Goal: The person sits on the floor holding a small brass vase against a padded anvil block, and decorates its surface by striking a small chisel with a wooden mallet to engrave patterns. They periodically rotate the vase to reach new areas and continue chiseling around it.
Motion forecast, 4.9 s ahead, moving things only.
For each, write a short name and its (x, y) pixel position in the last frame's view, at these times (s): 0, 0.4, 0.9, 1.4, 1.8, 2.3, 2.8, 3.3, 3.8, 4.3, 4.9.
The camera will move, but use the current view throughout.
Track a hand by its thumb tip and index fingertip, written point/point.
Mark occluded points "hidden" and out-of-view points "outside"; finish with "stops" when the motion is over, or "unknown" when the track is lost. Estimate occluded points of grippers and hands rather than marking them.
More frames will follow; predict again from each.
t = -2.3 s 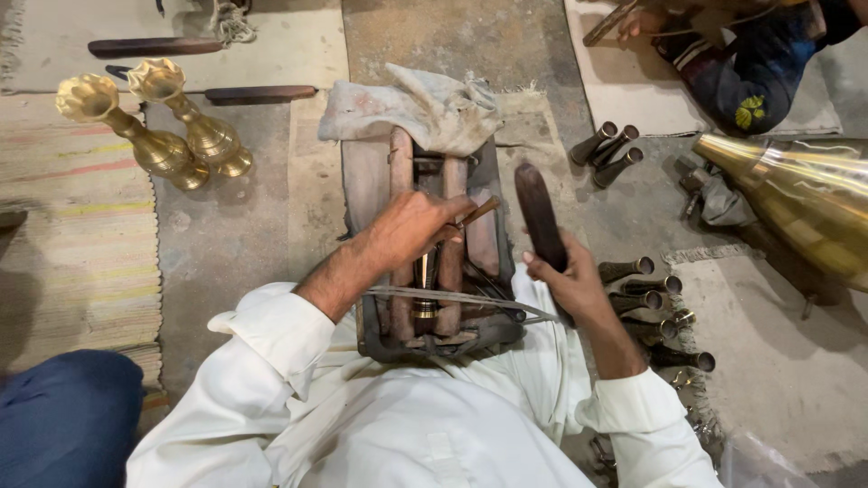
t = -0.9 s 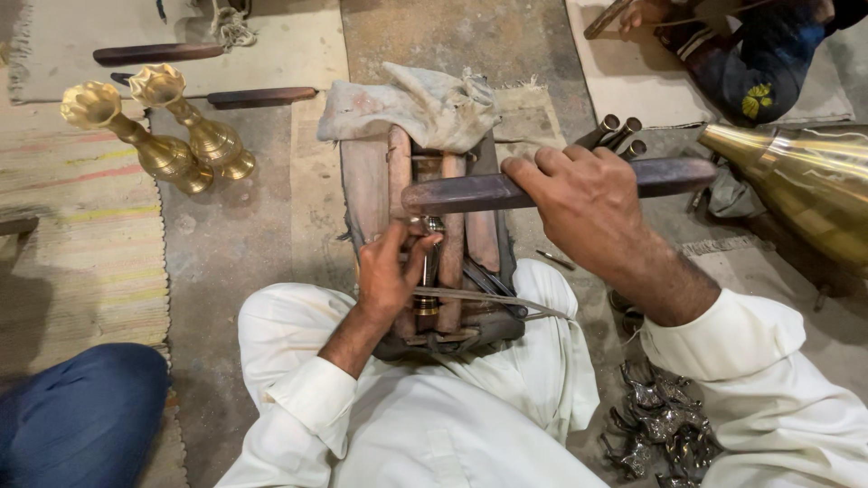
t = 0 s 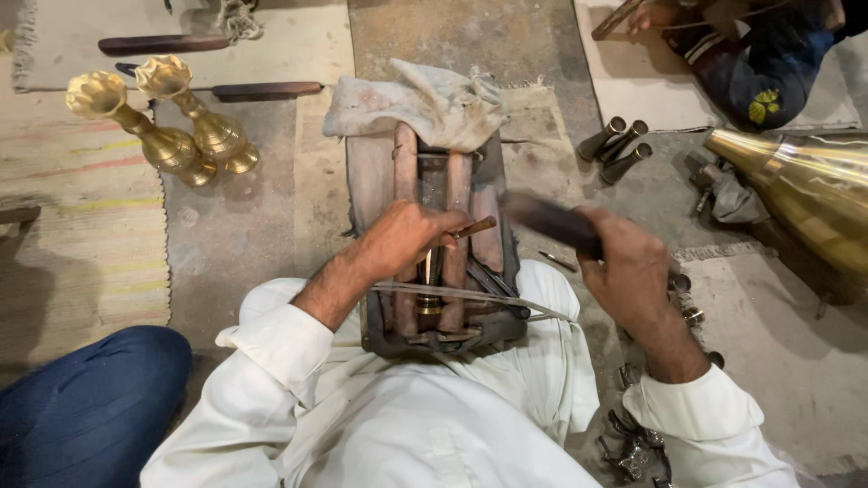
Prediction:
dark wooden mallet stick: (586, 236) (589, 245) (576, 202) (510, 151) (518, 134) (490, 147) (449, 217) (504, 211) (581, 221) (590, 239) (589, 244)
small metal chisel: (468, 230) (451, 214) (438, 216) (412, 213) (400, 213) (390, 222) (364, 242) (430, 208) (464, 217) (478, 217) (480, 224)
left hand: (456, 244)/(464, 223) (445, 236)/(451, 206) (428, 232)/(435, 206) (425, 227)/(415, 213) (424, 227)/(406, 222) (414, 228)/(396, 225) (383, 256)/(372, 238) (440, 232)/(432, 206) (456, 236)/(453, 216) (465, 238)/(470, 214) (465, 241)/(470, 222)
right hand: (584, 252)/(576, 214) (583, 258)/(575, 217) (563, 208)/(548, 173) (509, 157)/(480, 126) (486, 144)/(460, 127) (467, 160)/(450, 146) (430, 243)/(444, 218) (493, 231)/(483, 208) (577, 234)/(571, 188) (585, 252)/(583, 213) (586, 257)/(593, 228)

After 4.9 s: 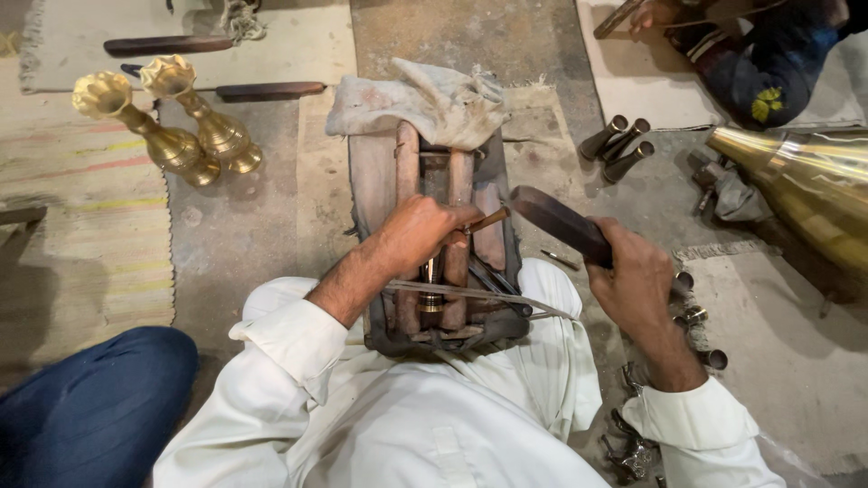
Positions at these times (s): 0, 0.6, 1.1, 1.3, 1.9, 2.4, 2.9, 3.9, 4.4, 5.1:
dark wooden mallet stick: (591, 241) (584, 229) (586, 187) (563, 175) (520, 164) (542, 179) (586, 185) (587, 216) (542, 149) (488, 141)
small metal chisel: (483, 222) (460, 214) (452, 208) (441, 208) (409, 229) (406, 231) (443, 217) (437, 211) (423, 212) (398, 227)
left hand: (467, 239)/(473, 220) (455, 232)/(458, 207) (450, 228)/(446, 208) (442, 227)/(433, 208) (433, 234)/(412, 235) (428, 236)/(414, 230) (444, 235)/(436, 215) (433, 230)/(439, 205) (431, 230)/(426, 213) (425, 236)/(405, 238)
right hand: (588, 255)/(595, 226) (575, 242)/(587, 213) (586, 205)/(568, 161) (550, 180)/(532, 147) (493, 168)/(469, 148) (531, 183)/(502, 162) (568, 184)/(550, 159) (582, 227)/(571, 187) (531, 148)/(503, 130) (460, 152)/(438, 134)

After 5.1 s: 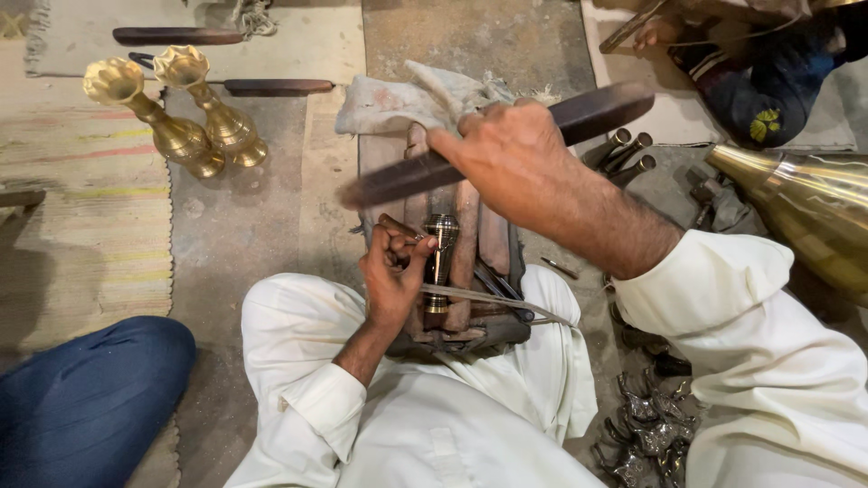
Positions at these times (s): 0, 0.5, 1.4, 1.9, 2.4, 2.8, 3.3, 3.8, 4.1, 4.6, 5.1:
dark wooden mallet stick: (498, 146) (524, 168) (585, 213) (571, 200) (522, 149) (484, 151) (489, 157) (533, 174) (560, 175) (597, 210) (602, 222)
small metal chisel: (403, 228) (416, 230) (461, 229) (426, 224) (410, 224) (402, 233) (402, 239) (418, 247) (426, 237) (458, 228) (469, 237)
left hand: (429, 238)/(409, 239) (431, 240)/(419, 230) (449, 248)/(462, 218) (434, 238)/(432, 218) (429, 242)/(416, 228) (428, 242)/(408, 240) (426, 247)/(409, 240) (438, 252)/(428, 244) (439, 247)/(431, 237) (457, 245)/(456, 218) (457, 257)/(464, 233)
right hand: (470, 156)/(449, 137) (518, 178)/(491, 151) (589, 224)/(577, 188) (565, 213)/(548, 173) (495, 155)/(467, 138) (456, 166)/(431, 141) (477, 165)/(441, 146) (528, 171)/(489, 160) (547, 181)/(522, 161) (591, 225)/(576, 188) (590, 245)/(596, 206)

